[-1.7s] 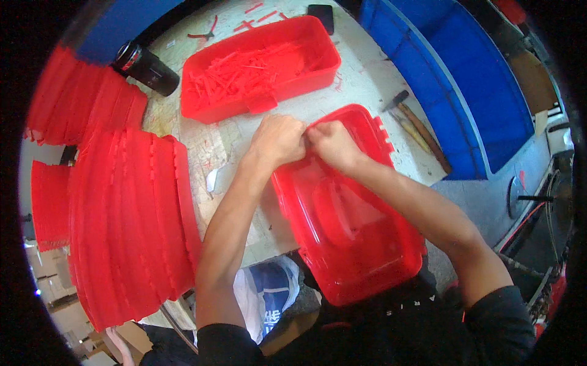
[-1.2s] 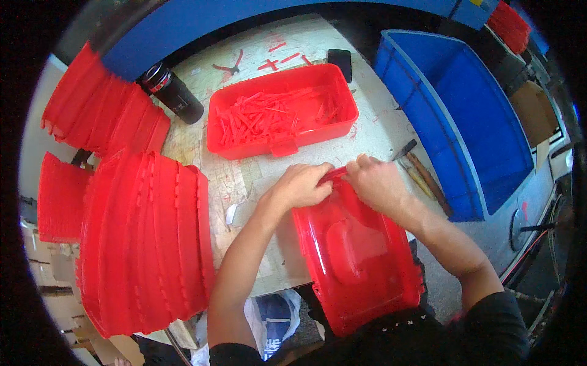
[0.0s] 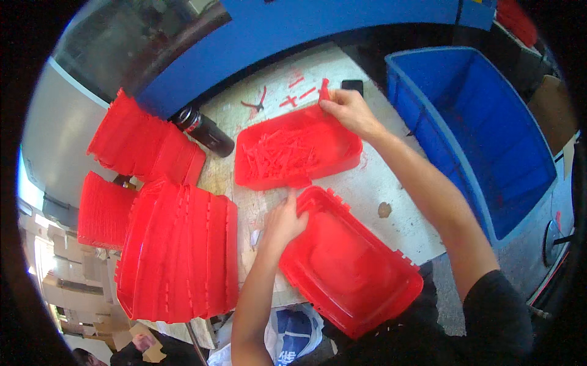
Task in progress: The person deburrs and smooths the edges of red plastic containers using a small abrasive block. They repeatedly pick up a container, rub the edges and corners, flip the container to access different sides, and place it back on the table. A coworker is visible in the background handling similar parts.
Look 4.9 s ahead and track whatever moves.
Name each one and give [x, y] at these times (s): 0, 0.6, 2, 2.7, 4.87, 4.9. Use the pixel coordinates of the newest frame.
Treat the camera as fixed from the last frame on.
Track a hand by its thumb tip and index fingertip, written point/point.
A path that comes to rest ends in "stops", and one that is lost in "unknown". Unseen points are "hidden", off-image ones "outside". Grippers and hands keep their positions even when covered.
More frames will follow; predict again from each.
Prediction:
red plastic toolbox lid: [347, 264] [347, 273] [342, 278] [359, 278] stops
small red plastic strip: [324, 93] [338, 143] hidden [356, 209] [354, 215] [354, 215]
left hand: [308, 208]/[293, 187] [311, 163]/[322, 161] [351, 211]/[350, 194] [351, 214]/[341, 205] [345, 214]/[340, 211] [345, 214]/[340, 211]
right hand: [323, 104]/[321, 106] [333, 132]/[328, 146] [380, 214]/[385, 213] [363, 210]/[370, 214] [358, 214]/[356, 219] [358, 215]/[356, 220]

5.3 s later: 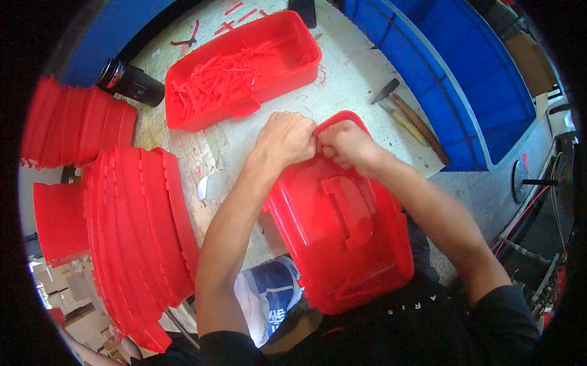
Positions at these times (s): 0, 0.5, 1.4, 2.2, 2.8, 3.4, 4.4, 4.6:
red plastic toolbox lid: [339, 220] [340, 218] [321, 218] [300, 196] [307, 195] [309, 196] [305, 205] [304, 205]
yellow-handled trimming knife: [408, 126] [408, 126] [408, 126] [400, 169] [377, 159] [398, 217] [397, 166] [404, 183]
left hand: [305, 140]/[300, 137] [301, 136]/[298, 133] [280, 141]/[279, 128] [310, 142]/[285, 138] [309, 147]/[287, 144] [310, 141]/[286, 142] [307, 142]/[293, 139] [307, 140]/[292, 137]
right hand: [324, 139]/[323, 149] [319, 129]/[316, 142] [310, 163]/[298, 151] [403, 166]/[396, 169] [374, 152]/[376, 171] [397, 219]/[399, 227] [398, 165]/[404, 168] [406, 186]/[410, 186]

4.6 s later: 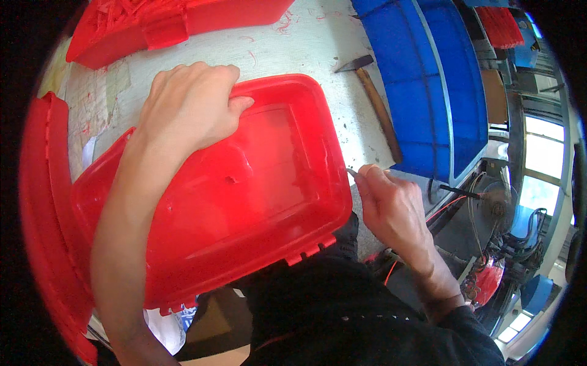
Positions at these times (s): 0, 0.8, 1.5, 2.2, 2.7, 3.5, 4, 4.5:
red plastic toolbox lid: [220, 190] [215, 178] [217, 186] [182, 176] [183, 179] [209, 201] [215, 187] [223, 190]
yellow-handled trimming knife: [360, 178] [385, 188] [396, 168] [387, 168] [344, 55] [372, 178] [333, 142] [334, 136]
left hand: [239, 97]/[220, 89] [232, 94]/[212, 86] [233, 101]/[212, 95] [172, 88]/[164, 102] [142, 124]/[140, 112] [292, 159]/[293, 118] [266, 99]/[238, 71] [267, 96]/[232, 89]
right hand: [362, 183]/[366, 183] [366, 189]/[372, 178] [374, 171]/[377, 157] [364, 168]/[372, 151] [331, 66]/[331, 67] [369, 177]/[359, 182] [331, 135]/[322, 155] [331, 129]/[323, 150]

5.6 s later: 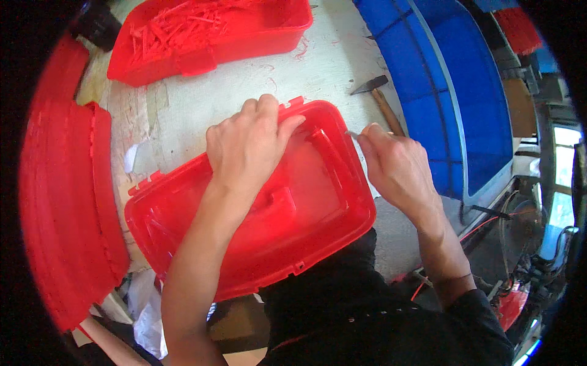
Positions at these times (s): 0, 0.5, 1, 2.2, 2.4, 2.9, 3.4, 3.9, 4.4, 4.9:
red plastic toolbox lid: [257, 203] [257, 205] [252, 194] [270, 112] [238, 195] [243, 180] [248, 187] [248, 187] [249, 184] [266, 223]
yellow-handled trimming knife: [360, 139] [374, 161] [394, 191] [387, 137] [386, 129] stops
red plastic carry handle: hidden hidden hidden hidden hidden hidden hidden [216, 346] [257, 113] [292, 201]
left hand: [296, 120]/[264, 118] [300, 115]/[264, 111] [287, 119]/[262, 108] [171, 269]/[136, 196] [300, 238]/[309, 210] [167, 273]/[163, 272] [166, 288]/[161, 286] [215, 347]/[208, 335] [165, 145]/[162, 134] [229, 120]/[223, 126]
right hand: [365, 141]/[369, 144] [376, 162]/[383, 168] [383, 191]/[383, 181] [412, 154]/[386, 126] [397, 143]/[384, 120] [351, 112]/[350, 96] [351, 233]/[345, 227] [225, 341]/[203, 325] [280, 132]/[272, 130] [303, 217]/[296, 216]

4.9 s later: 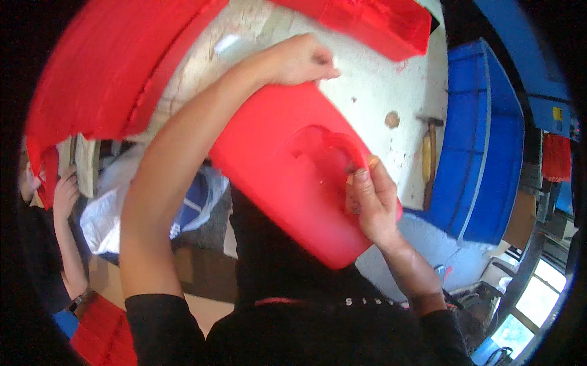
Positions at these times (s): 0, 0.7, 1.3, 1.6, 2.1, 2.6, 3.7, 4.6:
red plastic toolbox lid: [303, 169] [331, 163] [333, 168] [333, 171] [338, 175] [339, 176] [345, 169] [323, 130]
red plastic carry handle: [354, 156] [386, 165] [390, 164] [375, 170] [387, 174] [386, 181] [376, 163] [326, 108]
left hand: [335, 73]/[322, 75] [363, 95]/[350, 60] [373, 99]/[357, 67] [384, 101]/[358, 76] [386, 105]/[356, 85] [393, 113]/[363, 92] [390, 109]/[362, 83] [337, 78]/[335, 61]
right hand: [356, 171]/[347, 171] [392, 182]/[378, 172] [398, 149]/[377, 158] [376, 161]/[362, 166] [384, 170]/[375, 175] [389, 171]/[378, 174] [361, 159]/[373, 164] [411, 145]/[424, 135]

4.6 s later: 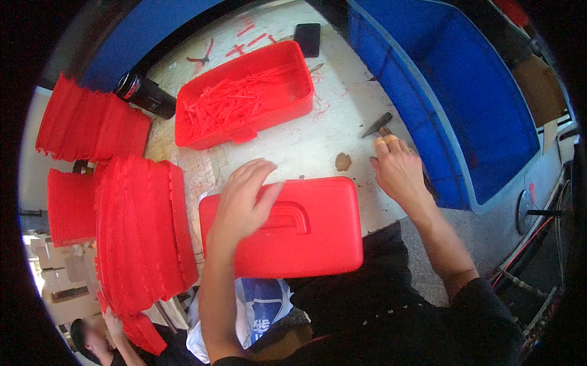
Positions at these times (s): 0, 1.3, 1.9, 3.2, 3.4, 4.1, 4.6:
red plastic toolbox lid: [283, 229] [257, 272] [265, 276] [266, 276] [266, 276] [281, 266] hidden
yellow-handled trimming knife: hidden [378, 212] [313, 258] [306, 247] [330, 276] [346, 216] [364, 159]
red plastic carry handle: [280, 207] [271, 260] [290, 276] [293, 279] [285, 282] [287, 284] hidden
left hand: [268, 184]/[261, 169] [213, 274]/[213, 253] [241, 299]/[238, 268] [239, 304]/[238, 270] [233, 307]/[236, 269] [228, 291]/[240, 259] unknown
right hand: [376, 162]/[379, 145] [375, 221]/[371, 220] [314, 260]/[317, 259] [295, 265]/[303, 243] [314, 291]/[320, 267] [327, 232]/[332, 223] [362, 185]/[364, 158]

